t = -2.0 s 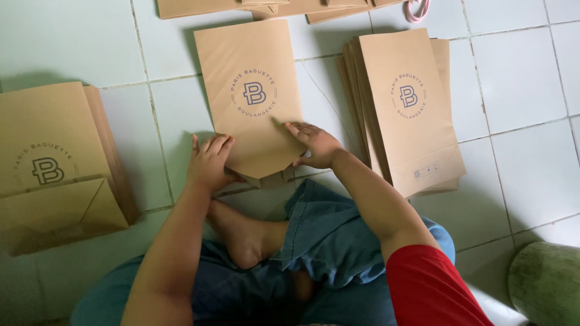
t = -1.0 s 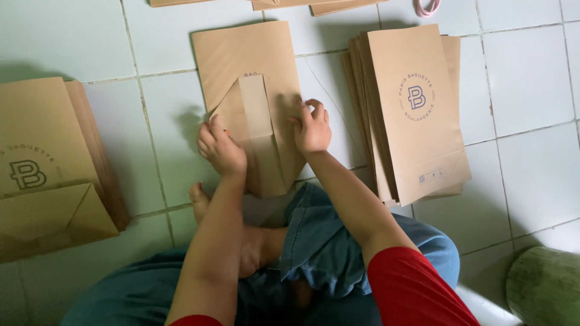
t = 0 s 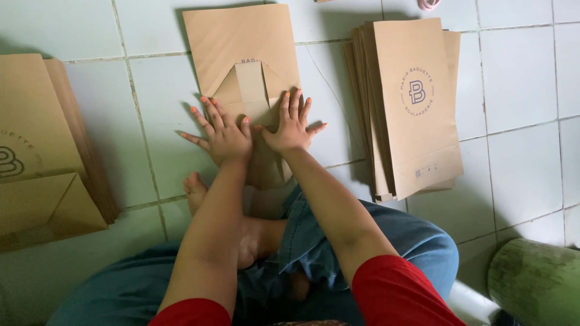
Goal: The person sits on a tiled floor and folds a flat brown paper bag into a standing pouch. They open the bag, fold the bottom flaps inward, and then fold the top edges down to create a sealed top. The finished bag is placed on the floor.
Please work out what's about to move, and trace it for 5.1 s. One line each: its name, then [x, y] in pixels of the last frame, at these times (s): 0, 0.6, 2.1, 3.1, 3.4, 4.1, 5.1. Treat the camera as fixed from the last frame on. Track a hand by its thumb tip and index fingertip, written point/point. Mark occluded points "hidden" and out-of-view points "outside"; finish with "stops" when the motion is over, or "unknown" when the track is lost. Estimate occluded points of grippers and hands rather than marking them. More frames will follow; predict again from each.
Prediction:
brown Paris Baguette paper bag: [247, 94] [246, 92] [254, 96] [255, 95] [255, 95] [259, 91] [252, 101]
left hand: [245, 118]/[212, 102] [246, 118]/[213, 102] [251, 119]/[216, 96] [251, 120]/[219, 100] [253, 118]/[219, 97] [233, 159]/[213, 122] [224, 122]/[220, 88]
right hand: [260, 129]/[288, 93] [267, 116]/[289, 96] [271, 113]/[277, 89] [240, 59]/[275, 48] [254, 51]/[278, 45] [279, 161]/[282, 122] [293, 109]/[297, 94]

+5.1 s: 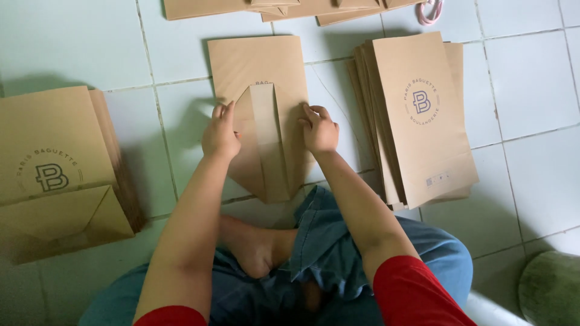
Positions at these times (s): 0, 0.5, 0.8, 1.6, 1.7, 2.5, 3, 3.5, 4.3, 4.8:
brown Paris Baguette paper bag: [262, 116] [259, 113] [263, 117] [261, 126] [260, 128] [261, 124] [259, 126] [259, 127] [263, 107] [258, 113]
left hand: [236, 136]/[232, 105] [232, 134]/[229, 118] [238, 142]/[237, 139] [256, 167]/[251, 146] [253, 160]/[251, 143] [251, 154]/[229, 130] [247, 148]/[223, 130] [254, 163]/[224, 130] [258, 143]/[257, 128] [260, 208]/[260, 158]
right hand: [301, 121]/[304, 108] [295, 121]/[301, 107] [306, 123]/[301, 119] [260, 146]/[265, 133] [285, 137]/[289, 129] [231, 156]/[233, 129] [289, 139]/[306, 116] [282, 157]/[303, 120] [288, 185]/[281, 172] [294, 190]/[283, 176]

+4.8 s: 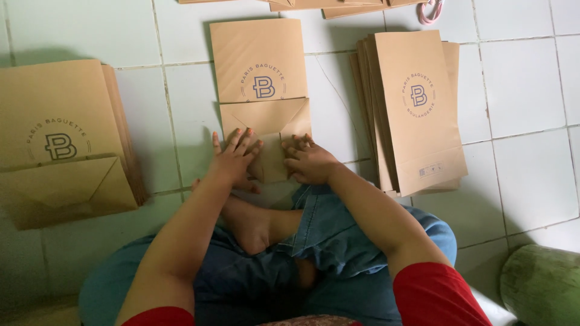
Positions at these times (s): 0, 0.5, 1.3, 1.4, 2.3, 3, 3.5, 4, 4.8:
brown Paris Baguette paper bag: [263, 100] [263, 100] [262, 91] [261, 88] stops
left hand: [260, 191]/[262, 144] [255, 194]/[271, 157] [250, 157]/[241, 156] [247, 153]/[234, 157] [238, 146]/[234, 140] [281, 164]/[257, 136] [276, 168]/[259, 134] [275, 171]/[238, 138] [273, 167]/[263, 140]
right hand: [293, 177]/[283, 163] [299, 167]/[276, 144] [283, 152]/[285, 144] [283, 146]/[290, 138] [282, 135]/[285, 123] [277, 141]/[266, 129] [266, 158]/[268, 143] [299, 152]/[302, 142] [280, 160]/[285, 149]

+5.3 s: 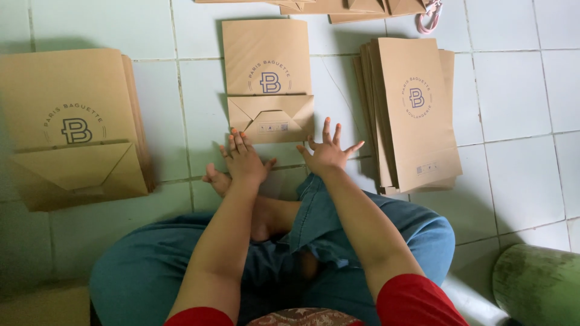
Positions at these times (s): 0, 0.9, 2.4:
left hand: [274, 162]/[243, 134] [263, 137]/[237, 119] [268, 115]/[228, 98]
right hand: [300, 146]/[307, 137] [274, 126]/[275, 111] [284, 114]/[314, 96]

